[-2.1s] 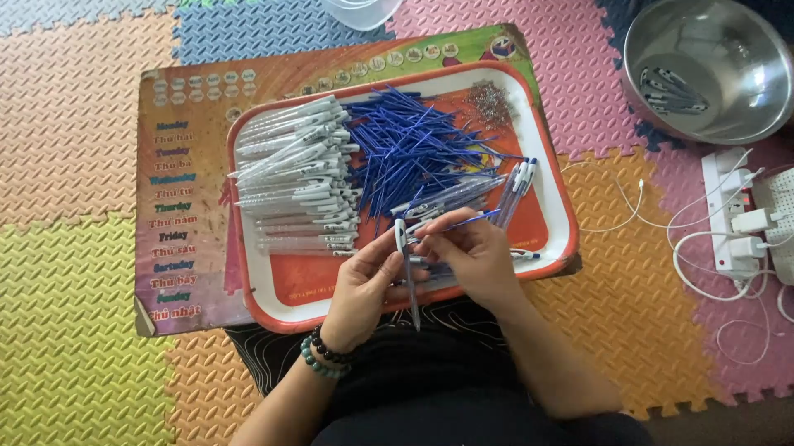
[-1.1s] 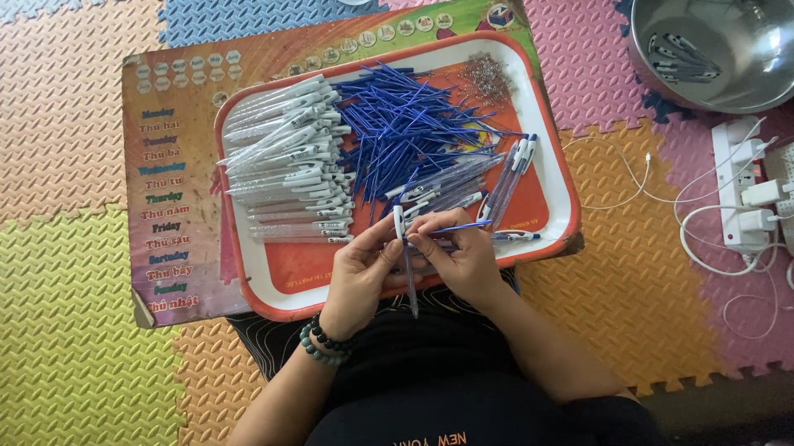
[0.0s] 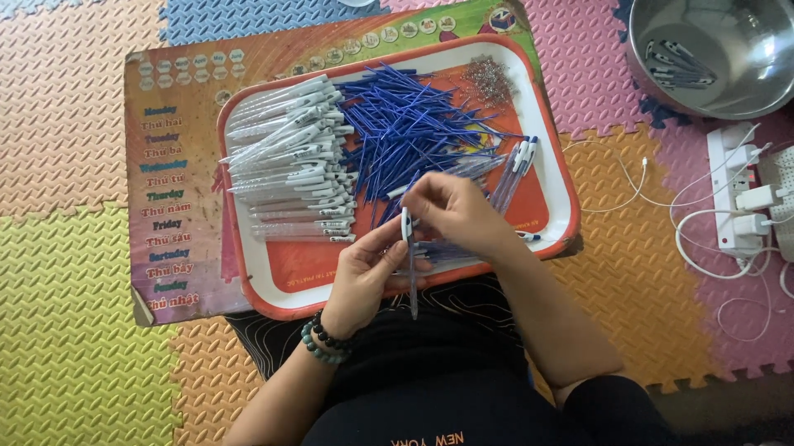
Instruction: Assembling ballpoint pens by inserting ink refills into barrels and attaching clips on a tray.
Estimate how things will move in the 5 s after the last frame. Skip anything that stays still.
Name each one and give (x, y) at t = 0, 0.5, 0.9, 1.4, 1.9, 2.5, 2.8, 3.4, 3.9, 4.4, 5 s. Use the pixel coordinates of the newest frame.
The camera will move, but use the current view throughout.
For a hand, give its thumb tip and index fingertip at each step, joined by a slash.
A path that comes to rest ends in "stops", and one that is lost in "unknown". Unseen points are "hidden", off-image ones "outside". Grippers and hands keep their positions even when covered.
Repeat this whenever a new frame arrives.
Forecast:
clear pen barrel with white clip: (411, 263) (416, 272) (409, 266) (371, 263) (360, 291) (261, 242) (270, 208) hidden hidden hidden hidden
clear pen barrel with white clip: hidden hidden hidden hidden hidden hidden hidden hidden hidden (459, 247) (374, 228)
blue ink refill: hidden (426, 197) (422, 203) (417, 210) (413, 217) (384, 250) (428, 196) (518, 85) (475, 239) (459, 237) (435, 233)
left hand: (400, 244)/(402, 215) (407, 253)/(413, 224) (397, 240)/(403, 214) (369, 233)/(382, 226) (363, 251)/(377, 240) (238, 225)/(219, 190) (288, 210)/(294, 192) (352, 248)/(313, 172) (358, 231)/(317, 159) (362, 236)/(311, 158) (368, 221)/(375, 213)
right hand: (405, 198)/(408, 208) (439, 147)/(422, 161) (432, 163)/(421, 149) (412, 211)/(389, 209) (442, 186)/(427, 190) (379, 261)/(387, 252) (374, 258)/(379, 260) (509, 102)/(516, 80) (476, 257)/(480, 238) (480, 248)/(484, 241) (414, 248)/(411, 239)

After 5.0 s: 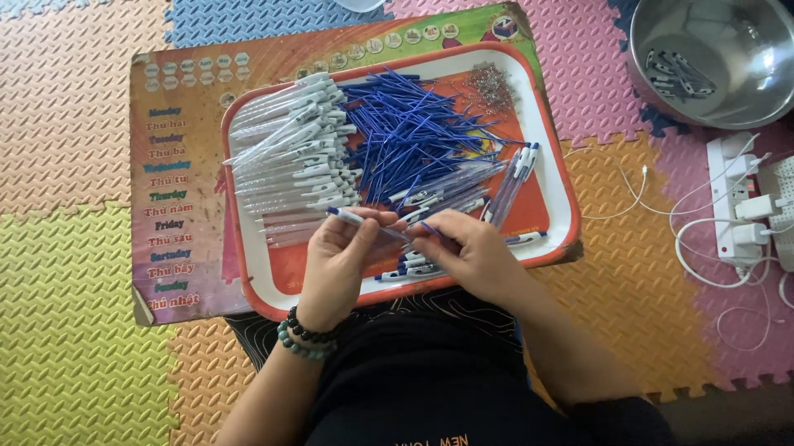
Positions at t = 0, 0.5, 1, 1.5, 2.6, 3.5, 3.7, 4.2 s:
clear pen barrel with white clip: (376, 228) (406, 262) (405, 258) (404, 259) (413, 276) (400, 277) stops
blue ink refill: (437, 234) (451, 201) (442, 223) (449, 226) (447, 195) (441, 107) (422, 109) hidden
blue ink refill: hidden hidden hidden hidden hidden (409, 176) (409, 173) (410, 192)
left hand: (370, 221)/(376, 213) (391, 239)/(389, 207) (396, 247)/(396, 214) (397, 247)/(395, 213) (408, 264)/(409, 227) (395, 257)/(395, 211) stops
right hand: (416, 248)/(413, 239) (446, 207)/(448, 196) (411, 236)/(419, 226) (410, 235)/(426, 231) (429, 204)/(423, 214) (412, 120)/(416, 134) (405, 113)/(412, 135) (406, 191)/(406, 203)

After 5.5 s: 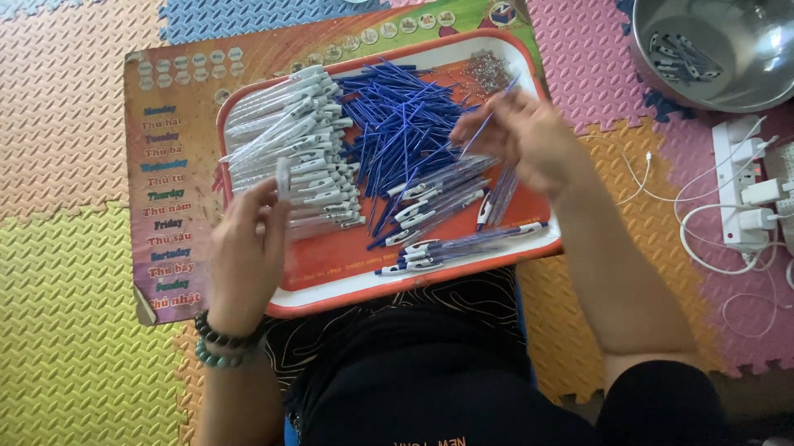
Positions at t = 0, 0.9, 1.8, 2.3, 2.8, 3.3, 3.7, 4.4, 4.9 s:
clear pen barrel with white clip: (284, 208) (267, 174) hidden hidden hidden hidden hidden hidden hidden
clear pen barrel with white clip: (494, 237) (494, 237) (392, 240) (390, 245) (394, 244) (395, 244) (397, 243) (395, 244) (399, 254)
blue ink refill: (489, 116) hidden (391, 292) (448, 186) (447, 209) (447, 214) (447, 221) (437, 259) (446, 170)
left hand: (287, 203)/(275, 180) (290, 185)/(300, 166) (383, 227)/(388, 198) (385, 231)/(389, 199) (385, 230)/(392, 200) (386, 231)/(391, 198) (389, 232)/(392, 196) (391, 232)/(392, 201) (398, 241)/(402, 212)
right hand: (501, 95)/(493, 109) (475, 158)/(473, 154) (394, 279)/(374, 281) (436, 190)/(437, 182) (406, 221)/(412, 215) (398, 222)/(411, 216) (402, 222)/(416, 220) (407, 235)/(402, 233) (405, 184)/(412, 193)

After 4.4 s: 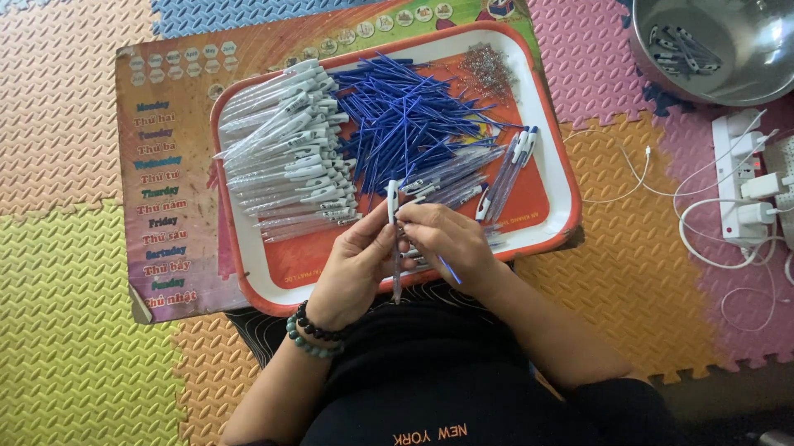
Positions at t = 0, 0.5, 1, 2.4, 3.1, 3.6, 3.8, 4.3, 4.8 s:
clear pen barrel with white clip: (395, 242) (399, 252) (395, 263) (384, 281) (342, 286) (273, 178) (257, 165) (261, 160) hidden
blue ink refill: (437, 256) (446, 167) (481, 118) hidden hidden hidden hidden hidden hidden
blue ink refill: hidden hidden (421, 170) (405, 195) (416, 201) (535, 89) (568, 44) (555, 42) (529, 155)
left hand: (391, 229)/(392, 198) (398, 239)/(402, 209) (395, 248)/(402, 219) (382, 258)/(390, 210) (350, 255)/(373, 249) (276, 179)/(277, 160) (284, 167)/(289, 152) (289, 176)/(297, 153) (373, 219)/(383, 208)
right hand: (407, 232)/(402, 230) (405, 181)/(412, 190) (433, 117)/(432, 133) (399, 199)/(378, 209) (435, 171)/(422, 190) (531, 86)/(530, 76) (542, 50)/(552, 40) (528, 52)/(535, 59) (506, 162)/(534, 180)

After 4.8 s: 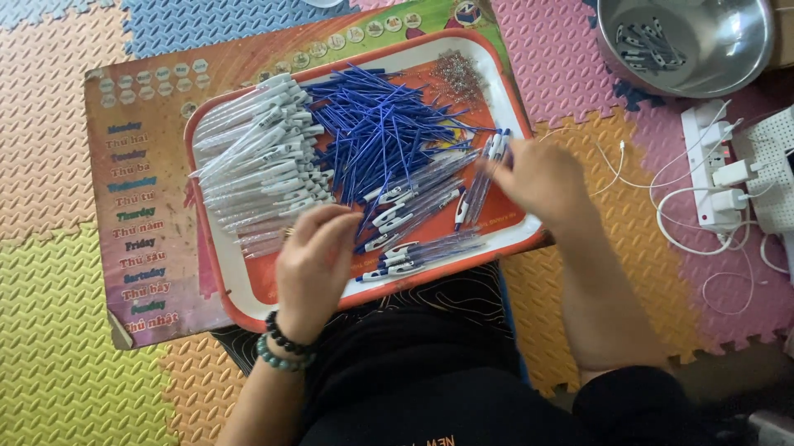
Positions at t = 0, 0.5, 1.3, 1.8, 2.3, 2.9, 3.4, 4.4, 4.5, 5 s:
clear pen barrel with white clip: (485, 180) (496, 173) (385, 252) (381, 261) (383, 266) (383, 270) (384, 264) (391, 294) (389, 295) (377, 286)
blue ink refill: (506, 154) (517, 164) (412, 242) (438, 216) (446, 255) (451, 295) (440, 257) (464, 157) (463, 139) (439, 119)
blue ink refill: hidden hidden hidden hidden hidden hidden hidden (407, 200) (404, 188) (386, 173)
left hand: (353, 227)/(361, 216) (382, 246)/(391, 237) (381, 240)/(370, 202) (380, 251)/(378, 208) (385, 272)/(375, 226) (393, 282)/(384, 236) (385, 266)/(369, 223) (396, 286)/(392, 237) (393, 288)/(384, 230) (378, 275)/(364, 218)
right hand: (483, 162)/(513, 178) (497, 182)/(508, 194) (399, 277)/(405, 259) (404, 229)/(409, 220) (391, 259)/(396, 254) (388, 285)/(402, 280) (385, 255)/(389, 246) (419, 144)/(405, 155) (411, 125)/(406, 141) (390, 134)/(396, 130)

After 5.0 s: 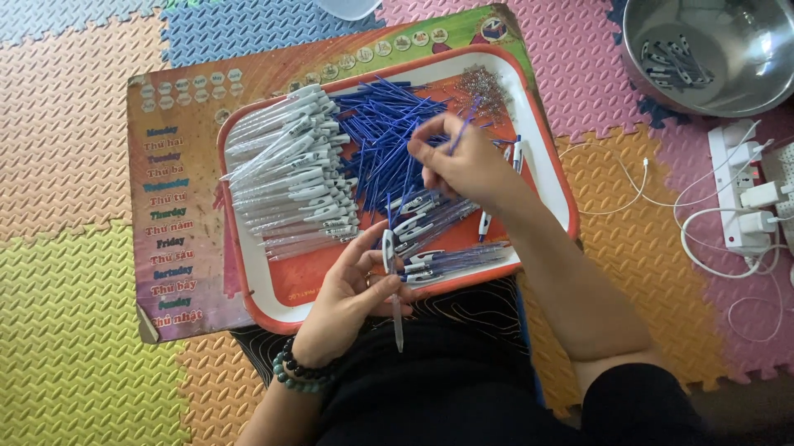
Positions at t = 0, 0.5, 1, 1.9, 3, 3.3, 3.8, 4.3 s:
clear pen barrel with white clip: (393, 290) (389, 300) (366, 304) (332, 299) (241, 182) (249, 165) (259, 157) (259, 157)
blue ink refill: (462, 129) (453, 190) (448, 217) (501, 165) hidden hidden hidden hidden
blue ink refill: (407, 180) (407, 219) (413, 223) (455, 167) (537, 58) (509, 104) (475, 175) (529, 176)
left hand: (394, 279)/(383, 222) (393, 280)/(390, 230) (376, 271)/(393, 251) (341, 266)/(351, 230) (248, 198)/(242, 185) (271, 169)/(276, 159) (272, 174)/(276, 154) (296, 179)/(301, 158)
right hand: (413, 141)/(418, 138) (412, 188)/(407, 203) (417, 211)/(407, 226) (465, 164)/(457, 157) (518, 66)/(521, 68) (480, 107)/(473, 95) (437, 150)/(437, 148) (517, 186)/(532, 193)

